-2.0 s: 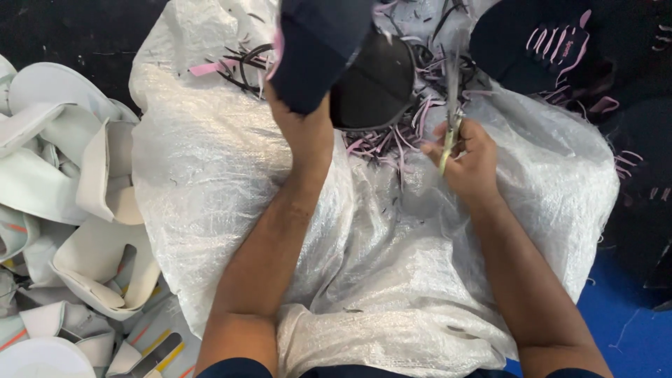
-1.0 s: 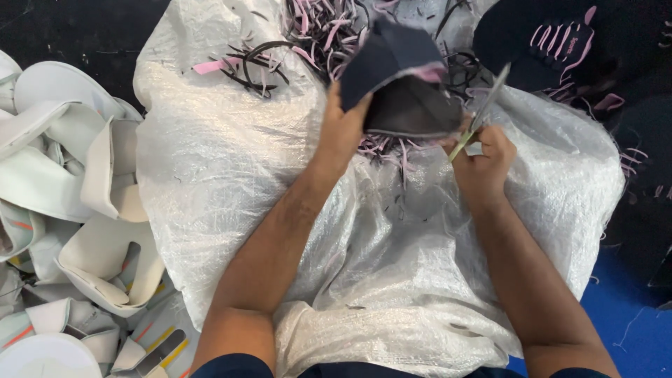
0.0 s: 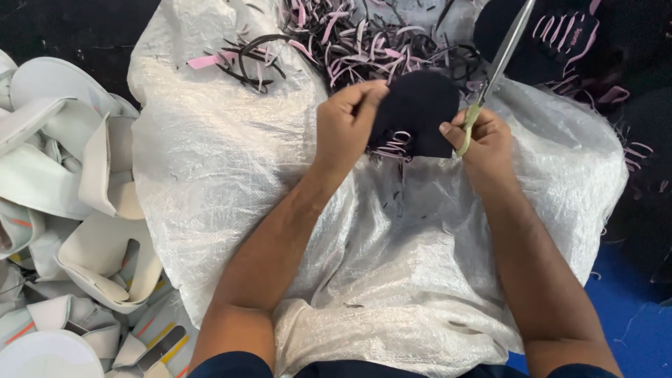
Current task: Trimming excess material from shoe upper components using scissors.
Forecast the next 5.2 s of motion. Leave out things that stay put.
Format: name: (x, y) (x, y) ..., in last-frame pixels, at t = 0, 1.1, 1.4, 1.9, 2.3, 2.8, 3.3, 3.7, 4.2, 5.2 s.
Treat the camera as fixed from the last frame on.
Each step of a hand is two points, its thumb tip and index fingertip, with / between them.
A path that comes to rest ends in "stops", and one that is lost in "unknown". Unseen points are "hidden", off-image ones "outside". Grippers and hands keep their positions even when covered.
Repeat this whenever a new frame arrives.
scissors with brass handles: (487, 88) (491, 89) (435, 115) (452, 106) (432, 115) (425, 117) (429, 119) (423, 125) (437, 114) (496, 84)
navy shoe upper with pink laces: (415, 116) (391, 67) (386, 69) (366, 37) (358, 36) (362, 41) (350, 44) (350, 46) (374, 48) (386, 57)
left hand: (390, 100)/(383, 77) (349, 81)/(372, 99) (346, 84)/(372, 95) (353, 82)/(336, 59) (334, 74)/(309, 44) (349, 78)/(341, 65) (360, 83)/(352, 71) (365, 88)/(354, 66) (384, 99)/(380, 86) (369, 92)/(368, 92)
right hand: (446, 127)/(458, 124) (466, 117)/(457, 129) (421, 173)/(426, 156) (425, 153)/(442, 137) (416, 161)/(439, 141) (416, 157)/(443, 151) (415, 163)/(428, 146) (413, 172)/(424, 154) (419, 161)/(426, 153) (463, 114)/(456, 126)

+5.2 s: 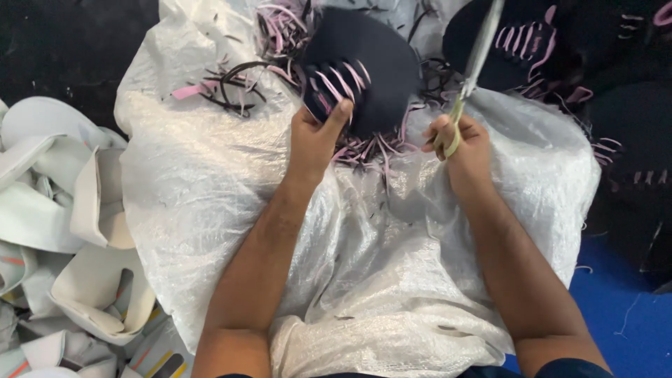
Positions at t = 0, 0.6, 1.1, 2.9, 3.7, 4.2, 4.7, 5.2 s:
scissors with brass handles: (465, 91) (464, 86) (412, 122) (397, 121) (399, 120) (392, 136) (395, 128) (394, 131)
navy shoe upper with pink laces: (359, 73) (382, 150) (390, 192) hidden hidden hidden hidden hidden
left hand: (346, 107)/(346, 107) (356, 113)/(356, 116) (343, 105)/(341, 106) unknown
right hand: (437, 122)/(433, 133) (441, 121)/(428, 131) (415, 156)/(419, 151) (417, 144)/(425, 129) (416, 142)/(422, 127) (415, 156)/(420, 150) (418, 152)/(426, 148) (414, 152)/(420, 144)

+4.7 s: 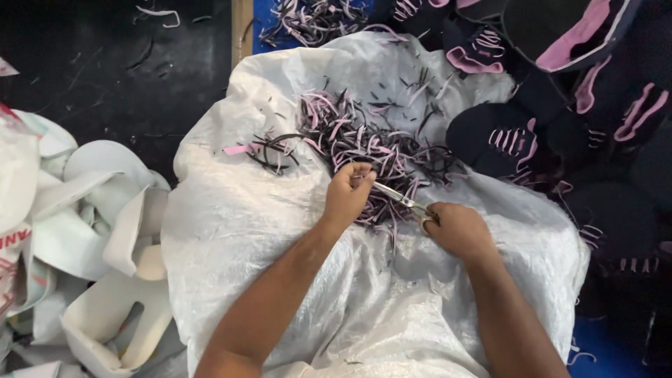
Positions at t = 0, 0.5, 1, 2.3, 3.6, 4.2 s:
left hand: (378, 176)/(375, 168) (395, 190)/(395, 185) (390, 190)/(390, 183) (392, 245)/(385, 232) (394, 241)/(388, 226) (395, 237)/(391, 222)
right hand: (426, 223)/(433, 221) (422, 223)/(428, 217) (425, 210)/(430, 201) (422, 222)/(426, 214) stops

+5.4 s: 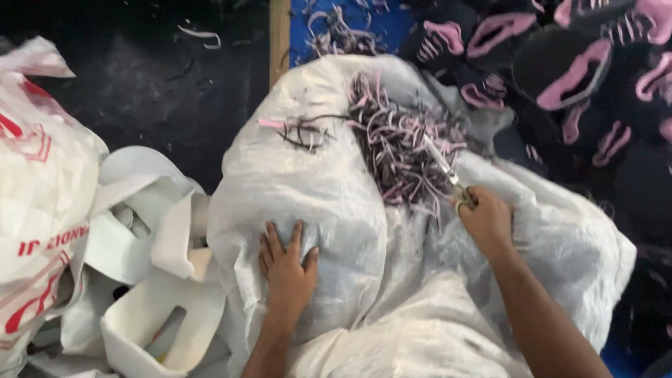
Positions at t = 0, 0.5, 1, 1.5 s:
scissors with brass handles: (452, 176) (445, 178) (443, 191) (441, 176)
left hand: (316, 252)/(299, 224) (321, 243)/(297, 220) (343, 203)/(322, 178) (333, 212)/(317, 191)

